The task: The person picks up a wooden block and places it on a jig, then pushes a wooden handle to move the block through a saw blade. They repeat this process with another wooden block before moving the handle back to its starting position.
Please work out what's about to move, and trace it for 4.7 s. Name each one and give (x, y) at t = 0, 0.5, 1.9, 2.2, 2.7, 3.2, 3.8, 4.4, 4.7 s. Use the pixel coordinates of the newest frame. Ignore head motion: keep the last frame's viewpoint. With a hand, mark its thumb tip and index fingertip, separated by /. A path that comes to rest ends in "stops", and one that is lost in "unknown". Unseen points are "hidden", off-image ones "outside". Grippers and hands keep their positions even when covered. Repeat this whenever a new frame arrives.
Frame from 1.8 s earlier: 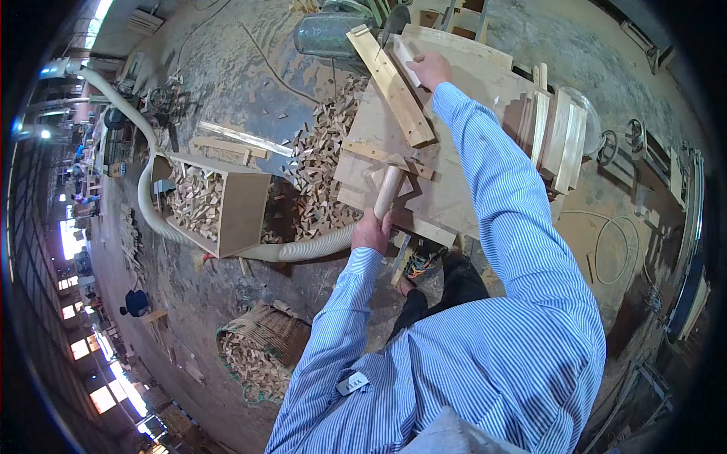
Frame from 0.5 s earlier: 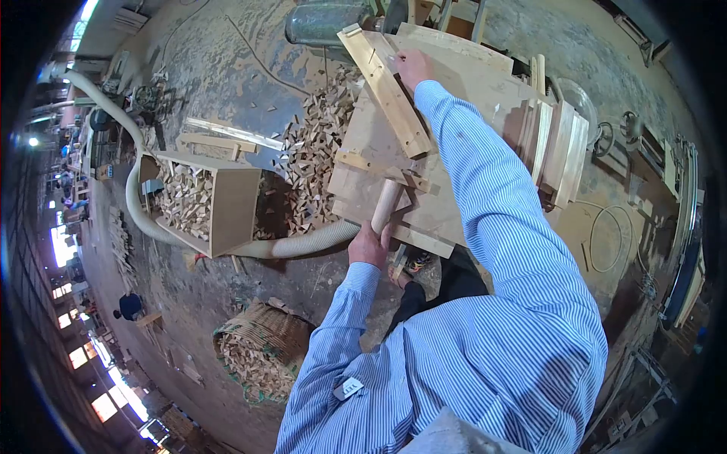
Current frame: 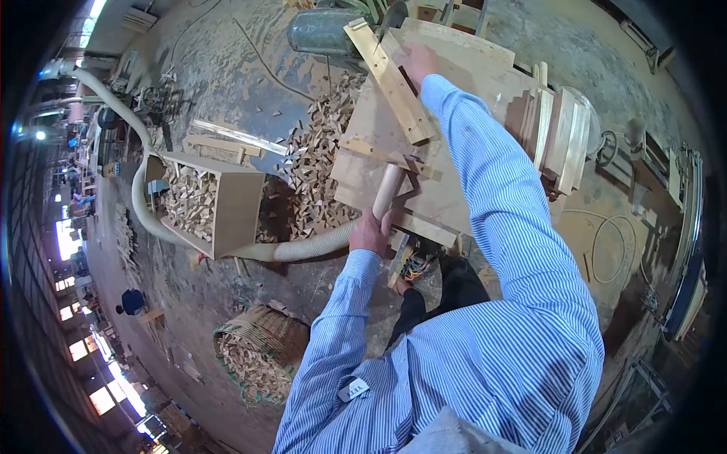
sliding wooden jig with handle: (392, 177) (381, 205) (391, 176) (389, 185) (381, 209) (374, 225) (379, 209) (392, 176) (387, 190)
short pale wooden block: (395, 51) (389, 71) (390, 41) (403, 46) (389, 74) (367, 73) (372, 56) (388, 37) (392, 46)
left hand: (390, 214)/(373, 220) (379, 242)/(363, 243) (390, 213)/(373, 215) (387, 220)/(368, 221) (379, 243)/(363, 244) (370, 261)/(356, 263) (376, 245)/(361, 245) (389, 213)/(373, 216) (384, 225)/(369, 228)
right hand: (403, 51)/(407, 51) (397, 85)/(403, 84) (391, 45)/(395, 44) (404, 53)/(405, 47) (400, 76)/(407, 72) (374, 75)/(378, 77) (380, 57)/(383, 60) (393, 37)/(398, 42) (393, 53)/(399, 57)

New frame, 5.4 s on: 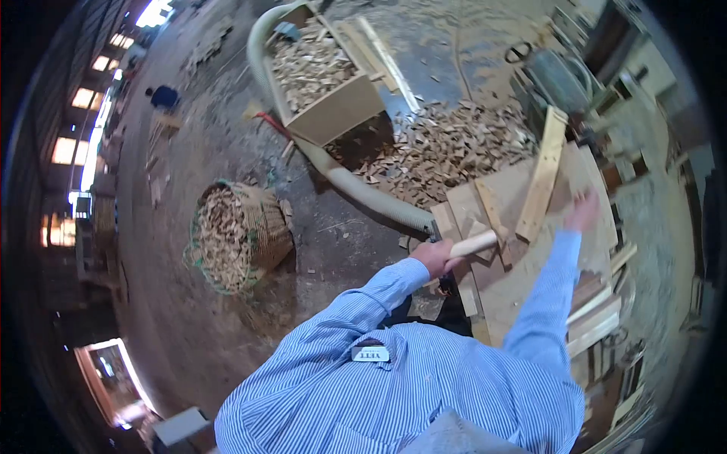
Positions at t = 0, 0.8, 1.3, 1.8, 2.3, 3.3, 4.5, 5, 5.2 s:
left hand: (461, 261)/(448, 251) (370, 288)/(363, 280) (343, 322)/(336, 316) unknown
right hand: (592, 191)/(590, 186) (396, 258)/(404, 241) (392, 262)/(407, 260) (392, 269)/(413, 265) (395, 270)/(417, 266) (393, 267)/(418, 265) (390, 261)/(412, 262) (391, 263)/(415, 260) (398, 272)/(418, 255)

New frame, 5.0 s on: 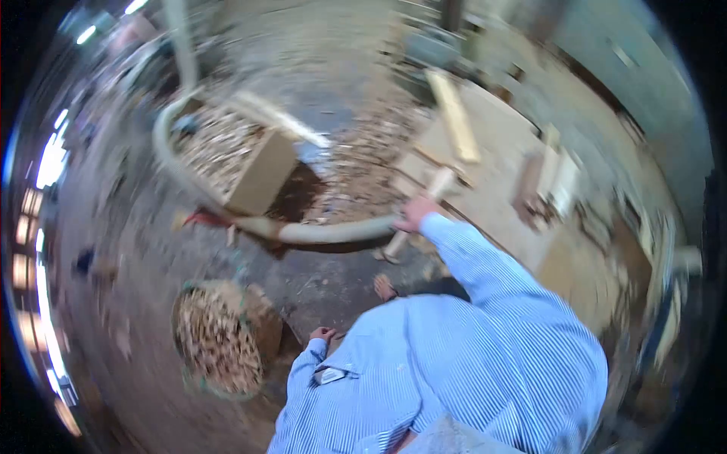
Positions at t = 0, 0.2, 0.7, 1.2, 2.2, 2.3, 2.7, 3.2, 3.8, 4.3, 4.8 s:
sliding wooden jig with handle: (442, 180) (441, 181) (441, 181) (441, 181) (441, 181) (441, 181) (441, 182) (441, 183) (453, 164) (461, 150) (451, 166)
pale wooden block: hidden (574, 184) (581, 177) (576, 185) (489, 127) (481, 117) (472, 100) (468, 95) (477, 83) (488, 78) (487, 86)
left hand: (338, 330)/(332, 330) (339, 319)/(335, 320) (365, 288)/(361, 288) (367, 286)/(364, 286) (375, 249)/(367, 245) (396, 232)/(388, 227) (437, 204)/(423, 208) (440, 200)/(422, 204) (454, 179)/(437, 183) (463, 164)/(446, 167) (452, 182)/(434, 185)
right hand: (395, 226)/(410, 215) (408, 219)/(412, 201) (565, 185)/(578, 186) (557, 204)/(568, 200) (489, 150)/(495, 146) (481, 141)/(488, 135) (469, 116)/(470, 118) (468, 110)/(469, 110) (477, 97)/(476, 99) (484, 89)/(484, 91) (486, 103)/(488, 103)

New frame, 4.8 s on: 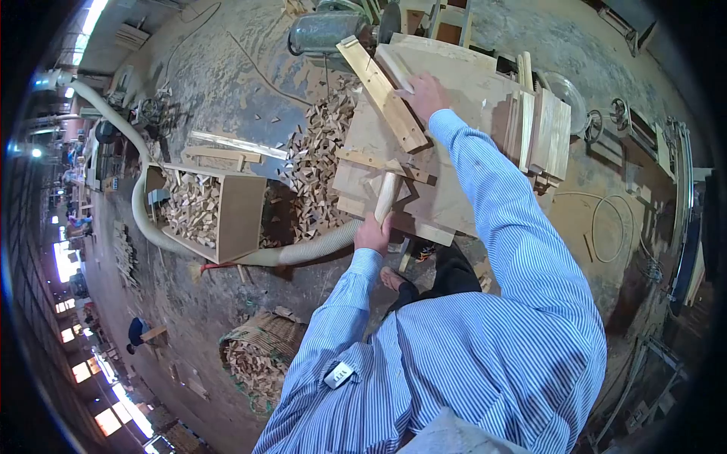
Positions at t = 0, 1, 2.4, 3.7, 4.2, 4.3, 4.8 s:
sliding wooden jig with handle: (390, 185) (391, 186) (388, 201) (395, 166) (388, 196) (387, 201) (389, 192)
pale wooden block: (394, 68) (379, 60) (376, 72) (401, 48) (379, 71) (373, 69) (373, 58)
left hand: (391, 215)/(374, 222) (392, 214)/(375, 222) (386, 230)/(371, 237) (397, 194)/(380, 201) (387, 227)/(372, 233) (386, 230)/(371, 237) (389, 220)/(374, 228)
right hand: (407, 85)/(411, 81) (389, 72)/(392, 73) (386, 82)/(388, 81) (403, 57)/(410, 50) (385, 76)/(388, 76) (380, 73)/(384, 74) (380, 62)/(384, 64)

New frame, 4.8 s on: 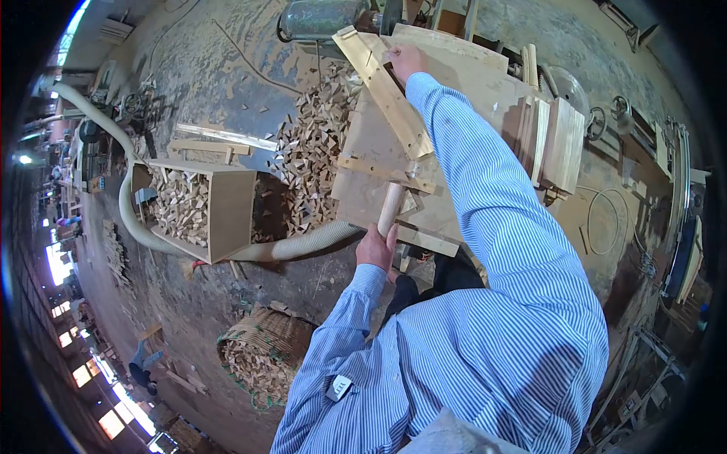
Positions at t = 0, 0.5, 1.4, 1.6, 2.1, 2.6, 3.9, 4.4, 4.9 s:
sliding wooden jig with handle: (394, 195) (401, 161) (394, 197) (393, 208) (392, 207) (397, 178) (394, 195) (391, 212) (388, 214)
pale wooden block: (377, 48) (391, 26) (385, 64) (374, 62) (370, 52) (380, 27) hidden hidden hidden
left hand: (395, 227)/(378, 235) (406, 190)/(389, 198) (394, 233)/(377, 239) (391, 243)/(374, 247) (392, 241)/(375, 246) (402, 205)/(385, 211) (394, 233)/(376, 236) (378, 269)/(367, 266) (346, 346)/(341, 348)
right hand: (385, 53)/(388, 55) (393, 27)/(397, 29) (391, 69)/(398, 69) (383, 64)/(387, 66) (375, 55)/(379, 56) (385, 30)/(390, 32) (409, 63)/(412, 55) (230, 230)/(213, 208) (331, 301)/(322, 284)

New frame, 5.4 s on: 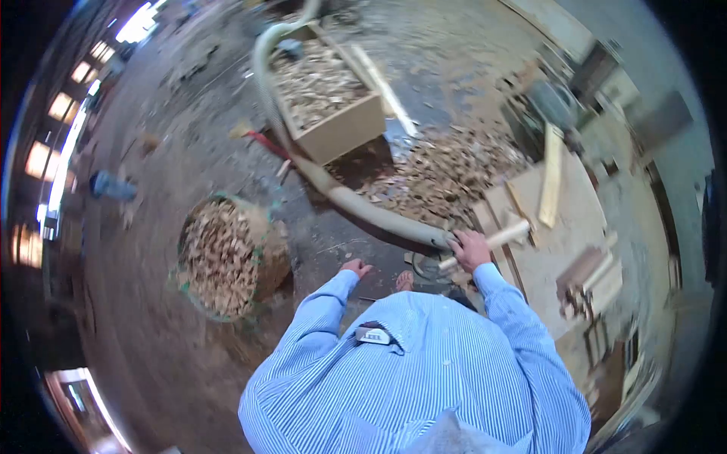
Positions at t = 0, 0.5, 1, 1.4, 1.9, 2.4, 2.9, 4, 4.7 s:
sliding wooden jig with handle: (516, 230) (516, 231) (516, 231) (517, 230) (516, 229) (516, 229) (531, 220) (527, 222) (522, 226)
long wooden block: (599, 272) (599, 272) (601, 276) (564, 208) (554, 167) (555, 166) (562, 162) (564, 178) (561, 163)
left hand: (373, 270)/(363, 270) (373, 266)/(361, 262) (415, 239)/(406, 239) (494, 252)/(484, 246) (508, 246)/(494, 240) (512, 243)/(495, 237) (528, 234)/(512, 228) (523, 233)/(507, 228) (518, 238)/(502, 232)
right hand: (451, 244)/(456, 234) (557, 288)/(572, 286) (599, 284)/(599, 293) (573, 229)/(575, 233) (565, 183)/(567, 183) (566, 180)/(567, 180) (575, 176)/(574, 174) (572, 189)/(576, 190) (571, 172)/(571, 172)

